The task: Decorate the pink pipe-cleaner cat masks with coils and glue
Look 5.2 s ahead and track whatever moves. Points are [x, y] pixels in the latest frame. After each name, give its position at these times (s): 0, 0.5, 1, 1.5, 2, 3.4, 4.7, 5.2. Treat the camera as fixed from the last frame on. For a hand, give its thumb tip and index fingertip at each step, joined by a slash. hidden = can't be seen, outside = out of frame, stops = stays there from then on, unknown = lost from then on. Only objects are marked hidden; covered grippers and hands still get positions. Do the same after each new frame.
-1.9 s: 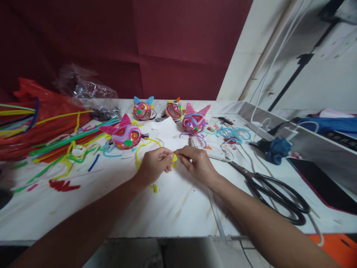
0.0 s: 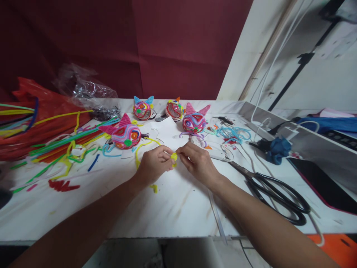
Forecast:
left hand: [174, 161]/[172, 156] [174, 162]/[173, 157] [175, 164]/[172, 162] [177, 165]/[172, 163] [174, 163]/[170, 160] [175, 161]/[171, 159] [176, 152]/[172, 157] [174, 155]/[171, 159]
right hand: [180, 152]/[174, 157] [182, 153]/[174, 159] [182, 153]/[173, 162] [176, 156]/[170, 162] [175, 157]/[172, 157] [173, 158]/[177, 159] [176, 158]/[177, 156] [172, 163]/[175, 157]

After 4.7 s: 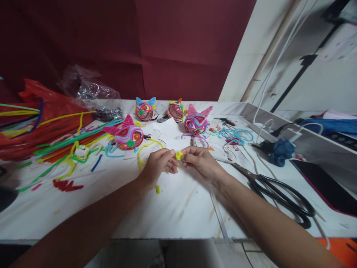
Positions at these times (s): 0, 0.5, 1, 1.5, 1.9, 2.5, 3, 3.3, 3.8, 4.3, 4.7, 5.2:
right hand: [179, 159]/[180, 157] [175, 164]/[178, 158] [178, 159]/[179, 157] [179, 162]/[180, 161] [172, 162]/[178, 158] [174, 159]/[180, 160] [172, 164]/[178, 162] [173, 161]/[178, 159] [176, 156]/[180, 158] [195, 148]/[187, 145] [174, 160]/[178, 164] [173, 162]/[180, 165]

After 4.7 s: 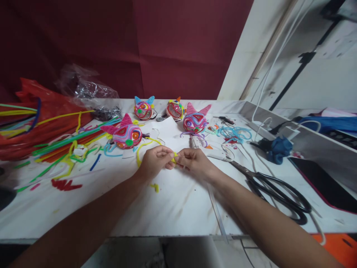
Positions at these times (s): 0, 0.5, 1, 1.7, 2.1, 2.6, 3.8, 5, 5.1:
left hand: [177, 154]/[172, 154] [176, 154]/[172, 156] [176, 154]/[172, 154] [178, 151]/[171, 153] [174, 155]/[172, 157] [174, 156]/[172, 157] [172, 157]/[173, 161] [176, 151]/[171, 152] [178, 152]/[172, 151]

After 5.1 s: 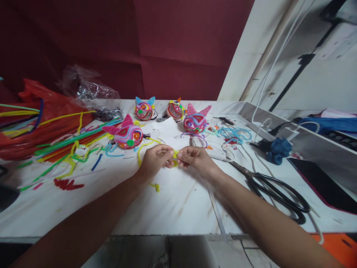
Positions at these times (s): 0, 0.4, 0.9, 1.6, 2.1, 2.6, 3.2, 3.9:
small yellow pipe-cleaner coil: [175, 154] [176, 156] [177, 159] [177, 159] [176, 157] [178, 157] [178, 161] [176, 162]
left hand: [179, 152]/[172, 151] [176, 154]/[174, 155] [174, 159]/[176, 160] [177, 159]/[176, 159] [175, 156]/[175, 156] [178, 159]/[175, 157] [176, 161]/[175, 166] [172, 163]/[175, 165]
right hand: [172, 158]/[178, 159] [173, 156]/[178, 158] [177, 158]/[179, 162] [174, 160]/[180, 163] [178, 158]/[180, 161] [182, 159]/[181, 161] [180, 161]/[183, 164] [174, 164]/[180, 166]

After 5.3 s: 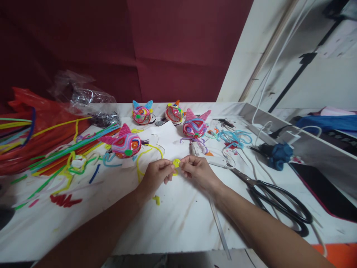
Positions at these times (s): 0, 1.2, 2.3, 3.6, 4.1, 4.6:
small yellow pipe-cleaner coil: [177, 162] [175, 161] [164, 152] stops
left hand: [177, 166]/[173, 172] [177, 163]/[172, 170] [166, 155]/[162, 157] [167, 153]/[163, 157] [166, 153]/[162, 157] [165, 151]/[161, 156]
right hand: [175, 166]/[180, 167] [176, 161]/[180, 166] [205, 133]/[206, 132] [196, 121]/[197, 120] [193, 123]/[194, 123] unknown

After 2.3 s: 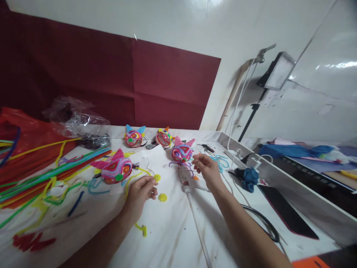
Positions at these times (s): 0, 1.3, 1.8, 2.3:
right hand: [192, 160]/[193, 159] [185, 147]/[185, 146] [182, 149]/[182, 148] unknown

